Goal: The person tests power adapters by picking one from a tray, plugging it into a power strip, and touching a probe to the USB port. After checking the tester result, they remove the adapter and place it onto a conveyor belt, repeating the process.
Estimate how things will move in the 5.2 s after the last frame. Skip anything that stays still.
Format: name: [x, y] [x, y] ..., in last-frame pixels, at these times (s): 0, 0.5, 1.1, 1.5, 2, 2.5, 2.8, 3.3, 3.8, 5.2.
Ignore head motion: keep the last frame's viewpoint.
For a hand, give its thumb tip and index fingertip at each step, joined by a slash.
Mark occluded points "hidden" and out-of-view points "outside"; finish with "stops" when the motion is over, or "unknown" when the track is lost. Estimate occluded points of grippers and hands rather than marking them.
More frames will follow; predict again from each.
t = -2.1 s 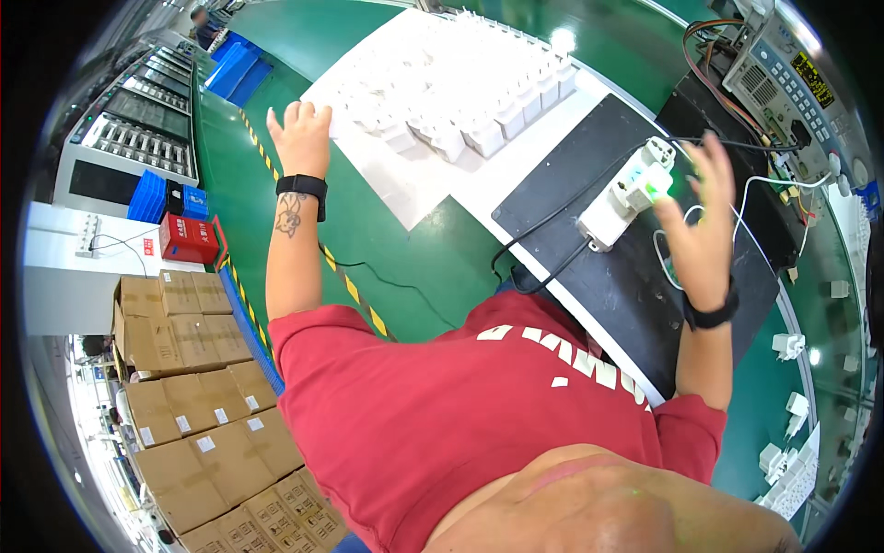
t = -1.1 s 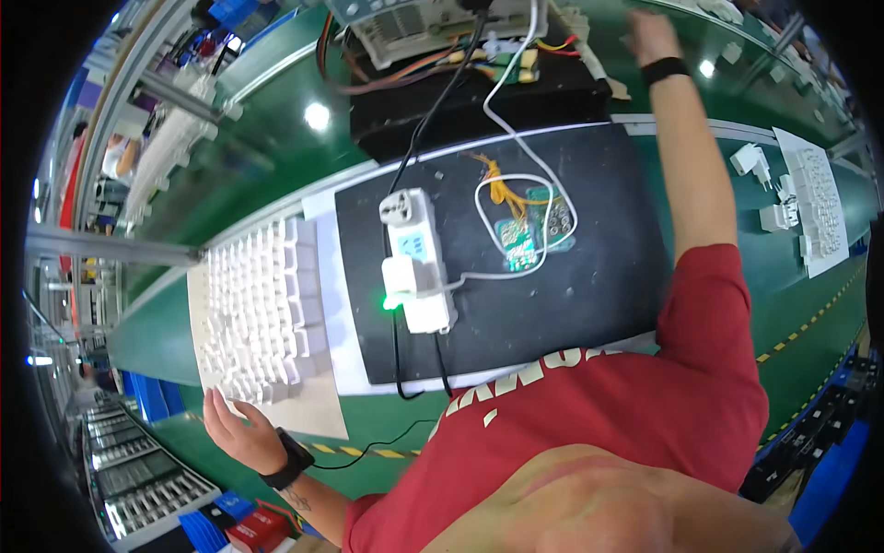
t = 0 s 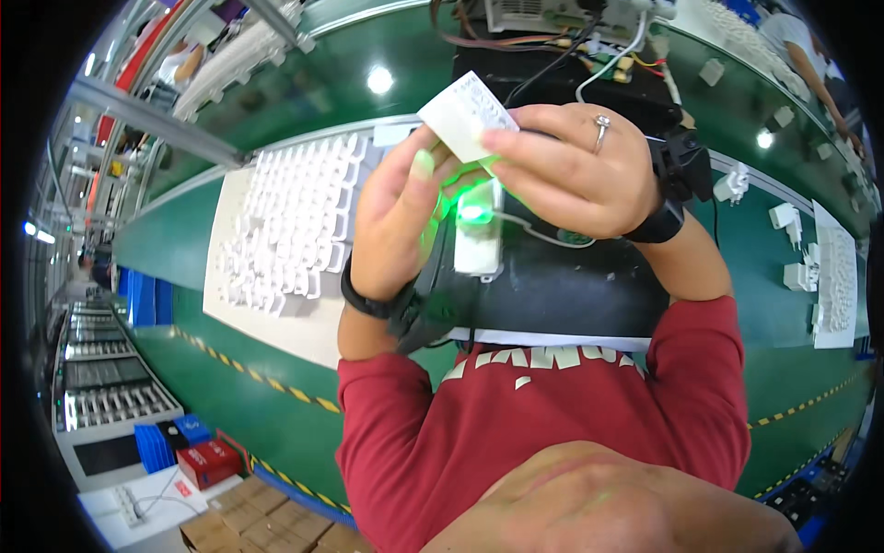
USB test probe with green LED and white cable: [475, 213] [475, 213] [475, 216] [478, 213] [488, 102] [489, 119] [488, 126] [488, 126] [488, 126] hidden
white USB power adapter: [477, 199] [477, 199] [477, 199] [469, 213] [481, 200] [470, 200] [470, 198] [273, 160] hidden hidden
white USB power adapter: [468, 119] [458, 116] [485, 128] stops
left hand: [416, 165]/[452, 108] [467, 119]/[464, 94] [455, 229]/[453, 158] [486, 233]/[482, 181] [489, 234]/[480, 184] [457, 242]/[452, 156] [482, 234]/[478, 187] [251, 179]/[262, 142] [225, 217]/[231, 200] [517, 151]/[536, 121]
right hand: [527, 167]/[514, 161] [561, 129]/[541, 124] [480, 229]/[469, 207] [476, 225]/[474, 200] [471, 109]/[473, 102] [457, 131]/[463, 110] [526, 110]/[541, 56] [703, 66]/[703, 68] [700, 104]/[698, 80] [554, 216]/[538, 209]

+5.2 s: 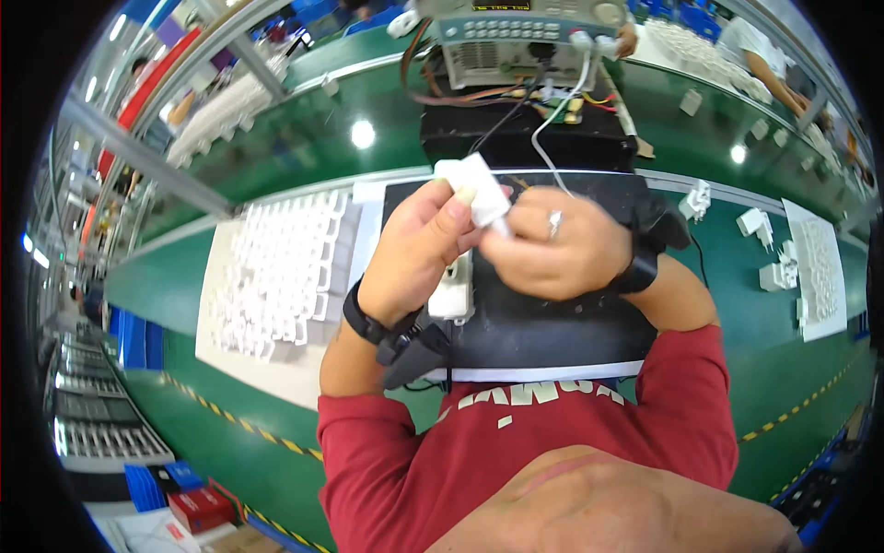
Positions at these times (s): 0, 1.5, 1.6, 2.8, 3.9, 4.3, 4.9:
USB test probe with green LED and white cable: hidden [446, 179] [451, 182] [441, 270] [449, 276] [459, 281] [436, 280]
white USB power adapter: [448, 182] [448, 182] [448, 182] [448, 182] [453, 181] [310, 133] hidden
white USB power adapter: [474, 189] [446, 256] [444, 259] [430, 277] [441, 271] stops
left hand: [468, 200]/[487, 172] [467, 289]/[456, 240] [466, 290]/[456, 240] [466, 285]/[461, 222] [453, 207]/[449, 162] [315, 151]/[307, 121] [218, 288]/[219, 273]
right hand: [510, 255]/[493, 251] [439, 192]/[448, 172] [438, 192]/[447, 171] [434, 271]/[437, 261] [443, 281]/[431, 256] [449, 289]/[451, 273] [667, 181]/[663, 122]

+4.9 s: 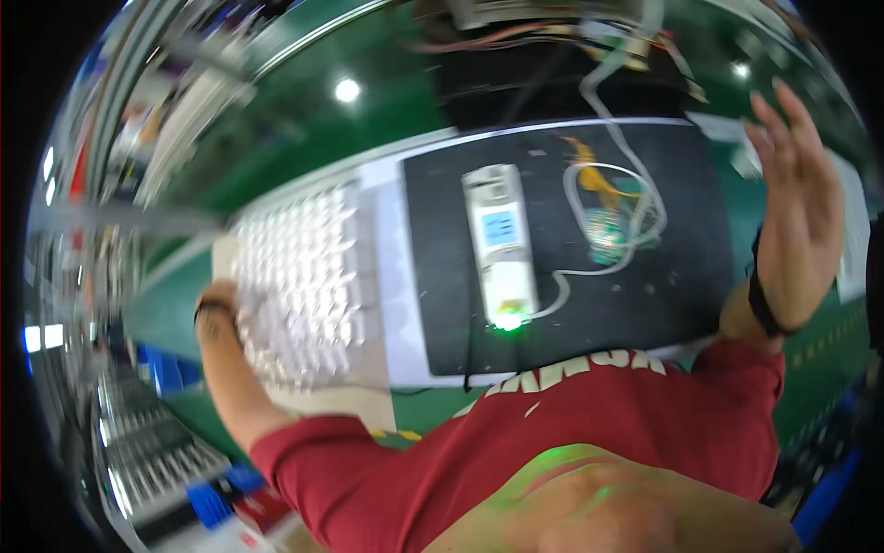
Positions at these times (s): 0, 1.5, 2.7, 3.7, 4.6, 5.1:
USB test probe with green LED and white cable: [511, 319] [511, 319] [588, 359] [513, 142] stops
white USB power adapter: [511, 293] [511, 293] [511, 282] [509, 278] [516, 272] [517, 287]
white USB power adapter: hidden [470, 152] [497, 175] stops
left hand: [233, 303]/[230, 287] [475, 158]/[445, 104] [522, 291]/[511, 238] [534, 292]/[517, 222] [534, 291]/[527, 246] [539, 293]/[534, 248]
right hand: [796, 205]/[788, 119] [567, 160]/[540, 145] [525, 334]/[508, 316] [497, 159]/[483, 146] [497, 161]/[481, 154] [497, 164]/[486, 153]

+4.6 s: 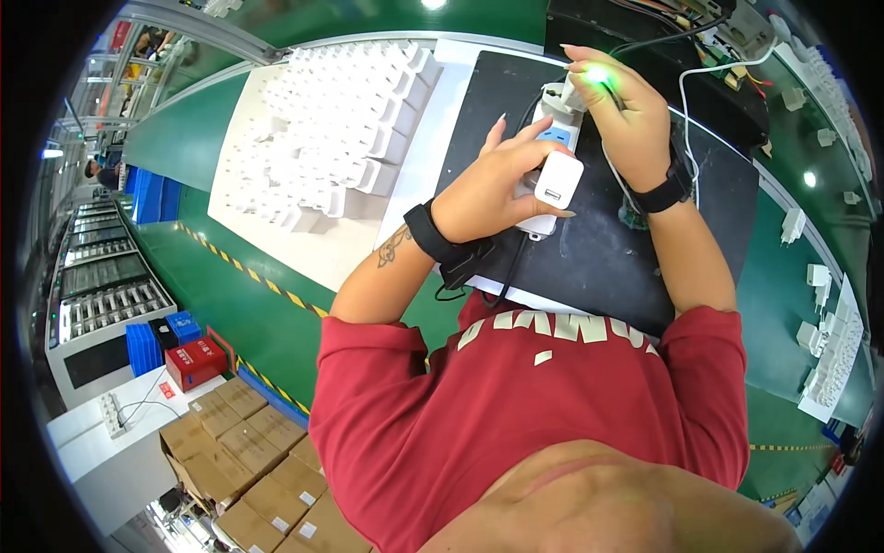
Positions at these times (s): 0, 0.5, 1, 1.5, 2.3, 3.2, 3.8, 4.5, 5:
USB test probe with green LED and white cable: [598, 76] [601, 80] [607, 89] [597, 94] [859, 179] [545, 170] stops
white USB power adapter: [557, 180] [559, 185] [232, 103] hidden hidden hidden hidden hidden hidden
left hand: [556, 215]/[570, 170] [565, 214]/[581, 169] [216, 97]/[219, 94] [232, 73]/[242, 64] [562, 111]/[562, 59] [230, 106]/[233, 100] [284, 81]/[273, 82] [277, 89]/[272, 77] [244, 2]/[243, 6]
right hand: [582, 80]/[570, 69] [581, 83]/[574, 71] [585, 91]/[583, 80] [581, 95]/[577, 82] [758, 95]/[727, 66] [741, 206]/[742, 181] [775, 227]/[775, 210] [774, 233]/[770, 221] [837, 184]/[834, 168]

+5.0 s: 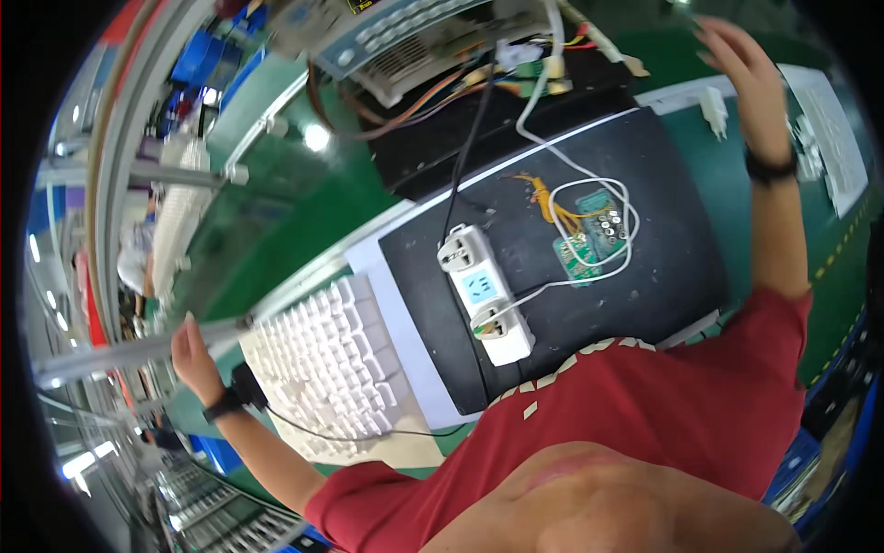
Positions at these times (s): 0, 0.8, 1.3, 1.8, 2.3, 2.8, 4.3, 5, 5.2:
USB test probe with green LED and white cable: [483, 328] [483, 328] [483, 328] [481, 322] [493, 216] [450, 225] hidden [456, 267] [456, 267]
white USB power adapter: hidden outside [512, 294] [421, 243] [451, 243] [450, 249] hidden [445, 249] [449, 253]
left hand: [193, 322]/[195, 322] [309, 321]/[333, 332] [463, 307]/[459, 231] [445, 237]/[406, 188] [483, 248]/[440, 208] [490, 250]/[448, 214] [471, 253]/[437, 219] [475, 265]/[431, 221] [466, 295]/[401, 222]
right hand: [710, 37]/[694, 23] outside [562, 265]/[562, 254] [505, 327]/[490, 298] [490, 236]/[477, 218] [452, 238]/[449, 227] [453, 260]/[447, 255] [615, 13]/outside outside

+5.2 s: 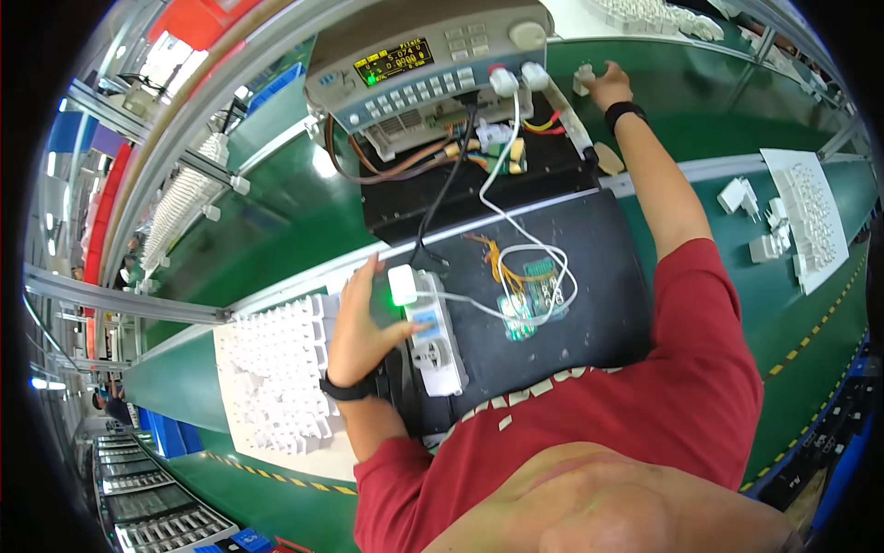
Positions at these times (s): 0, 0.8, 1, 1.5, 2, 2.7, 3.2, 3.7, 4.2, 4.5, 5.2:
USB test probe with green LED and white cable: [405, 296] [405, 296] [405, 296] [405, 296] [396, 293] [414, 344] [429, 373] [426, 370] [429, 363] stops
white USB power adapter: [402, 285] [402, 285] [402, 285] [402, 285] [402, 285] [402, 285] [402, 285] [424, 266] [278, 295] [232, 453] hidden
white USB power adapter: [584, 79] [437, 377] [375, 365] [433, 372] [417, 354] [434, 360] [416, 368] stops
left hand: [416, 328]/[376, 256] [429, 411]/[381, 324] [376, 374]/[340, 332] [456, 378]/[419, 332] [442, 373]/[414, 333] [457, 371]/[436, 330] [425, 366]/[421, 322] [444, 288]/[431, 257] [315, 298]/[277, 264] [232, 454]/[223, 442] [239, 439]/[230, 414]
right hand: [581, 72]/[604, 58] [460, 386]/[451, 383] [440, 344]/[422, 295] [433, 286]/[416, 259] [388, 304]/[385, 286] [406, 360]/[399, 349] [427, 364]/[423, 361] [429, 356]/[423, 353] [433, 352]/[424, 350] [440, 356]/[432, 355] [446, 357]/[429, 344]

